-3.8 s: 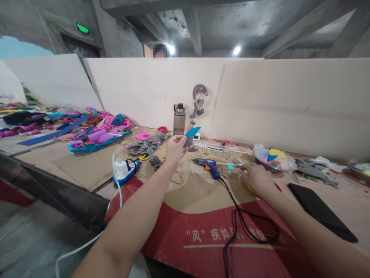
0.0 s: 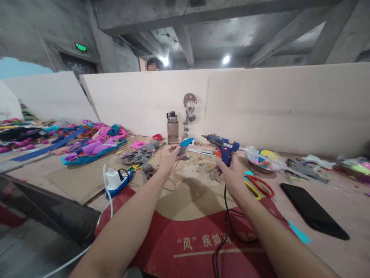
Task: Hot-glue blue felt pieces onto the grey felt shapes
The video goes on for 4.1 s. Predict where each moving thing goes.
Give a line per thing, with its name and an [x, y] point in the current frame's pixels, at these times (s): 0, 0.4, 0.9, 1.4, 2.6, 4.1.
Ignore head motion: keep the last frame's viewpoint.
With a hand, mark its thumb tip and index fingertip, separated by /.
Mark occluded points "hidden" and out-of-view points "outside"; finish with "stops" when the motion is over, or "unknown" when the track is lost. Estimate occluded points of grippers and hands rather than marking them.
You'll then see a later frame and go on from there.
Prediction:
blue and grey felt piece with string: [185, 145] [189, 147] [190, 147] [191, 148] [189, 146] [203, 155]
blue hot glue gun: [224, 147] [212, 152] [207, 155] [207, 156] [209, 165] [211, 175]
left hand: [182, 146]/[180, 148] [187, 147]/[183, 149] [189, 148]/[186, 150] [189, 149]/[187, 150] [186, 146]/[183, 148] [200, 155]/[198, 156]
right hand: [216, 158]/[220, 152] [207, 163]/[210, 155] [207, 164]/[208, 153] [206, 165]/[206, 156] [207, 168]/[208, 169] [207, 157]/[208, 160]

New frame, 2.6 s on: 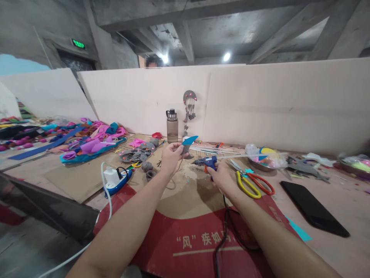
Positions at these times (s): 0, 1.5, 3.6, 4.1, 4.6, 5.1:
blue and grey felt piece with string: [188, 144] [203, 153] [201, 155] stops
blue hot glue gun: [208, 163] [211, 173] stops
left hand: [186, 144]/[182, 146] [199, 153]/[197, 154] [205, 163]/[203, 161] stops
right hand: [207, 166]/[207, 168] [206, 155]/[208, 158] [205, 160]/[208, 161] [209, 158]/[213, 158] unknown

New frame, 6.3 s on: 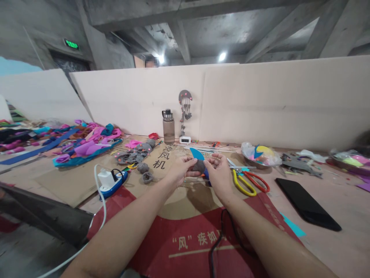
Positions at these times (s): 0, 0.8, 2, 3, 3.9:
blue and grey felt piece with string: [197, 159] [168, 142] [153, 136] [175, 144] [179, 144]
blue hot glue gun: [206, 173] [206, 173] [206, 173] [195, 168] [206, 146]
left hand: [200, 159]/[197, 162] [169, 142]/[170, 145] [151, 138]/[152, 138] [177, 145]/[173, 146] [181, 148]/[177, 147]
right hand: [205, 160]/[212, 156] [189, 176]/[191, 180] [194, 169]/[200, 171] [200, 171]/[204, 175] [204, 159]/[205, 158]

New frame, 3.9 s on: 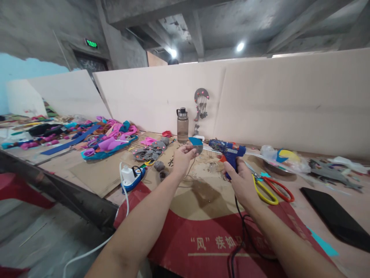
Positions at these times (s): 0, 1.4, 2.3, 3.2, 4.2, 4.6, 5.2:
blue and grey felt piece with string: [197, 144] [199, 146] [203, 149] [211, 153] [212, 155] stops
blue hot glue gun: [230, 151] [226, 154] [226, 163] [222, 170] stops
left hand: [198, 149]/[194, 148] [200, 149]/[197, 148] [204, 151]/[200, 148] [209, 156]/[211, 155] [213, 156]/[211, 157] stops
right hand: [224, 162]/[224, 161] [224, 164]/[223, 158] [223, 166]/[225, 169] [213, 161]/[218, 161] [221, 157]/[222, 160] [221, 157]/[221, 159] [219, 160]/[222, 164]

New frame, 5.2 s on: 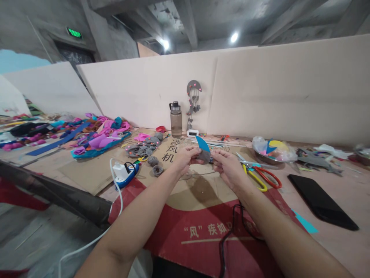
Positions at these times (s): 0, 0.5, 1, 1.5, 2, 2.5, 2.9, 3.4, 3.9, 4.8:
blue and grey felt piece with string: [203, 150] [204, 150] [204, 151] [210, 152] [211, 150] [211, 150] [191, 139] [190, 139] [189, 139] [192, 142]
blue hot glue gun: [209, 160] [209, 160] [209, 160] [209, 160] [209, 160] [209, 160] [209, 160] [209, 160] [209, 160] [219, 168]
left hand: [204, 150]/[202, 152] [203, 151]/[202, 151] [205, 152]/[202, 153] [210, 154]/[210, 154] [210, 153]/[206, 153] [209, 151]/[204, 151] [188, 140]/[186, 142] [187, 140]/[184, 141] [186, 140]/[183, 140] [189, 143]/[187, 145]
right hand: [209, 151]/[213, 156] [210, 152]/[213, 157] [208, 154]/[211, 159] [211, 152]/[211, 156] [209, 154]/[211, 156] [209, 154]/[212, 157] [211, 155]/[211, 159] [210, 161]/[212, 164] [202, 166]/[204, 167] [216, 166]/[223, 167]

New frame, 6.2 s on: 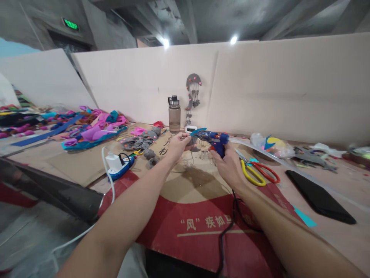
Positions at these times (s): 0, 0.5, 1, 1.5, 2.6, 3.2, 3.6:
blue and grey felt piece with string: [195, 135] [196, 135] [195, 136] [194, 134] [198, 134] [203, 137] [206, 139]
blue hot glue gun: [216, 141] [214, 142] [214, 142] [215, 142] [211, 156] [206, 156] [206, 156]
left hand: [193, 135]/[191, 137] [192, 137]/[189, 137] [192, 136]/[188, 137] [192, 134]/[188, 136] [193, 135]/[190, 137] [199, 139]/[195, 140] [202, 139]/[196, 141]
right hand: [211, 149]/[212, 138] [210, 150]/[212, 141] [210, 150]/[213, 141] [211, 149]/[212, 140] [213, 156]/[217, 156] [206, 145]/[208, 148] [210, 144]/[210, 147]

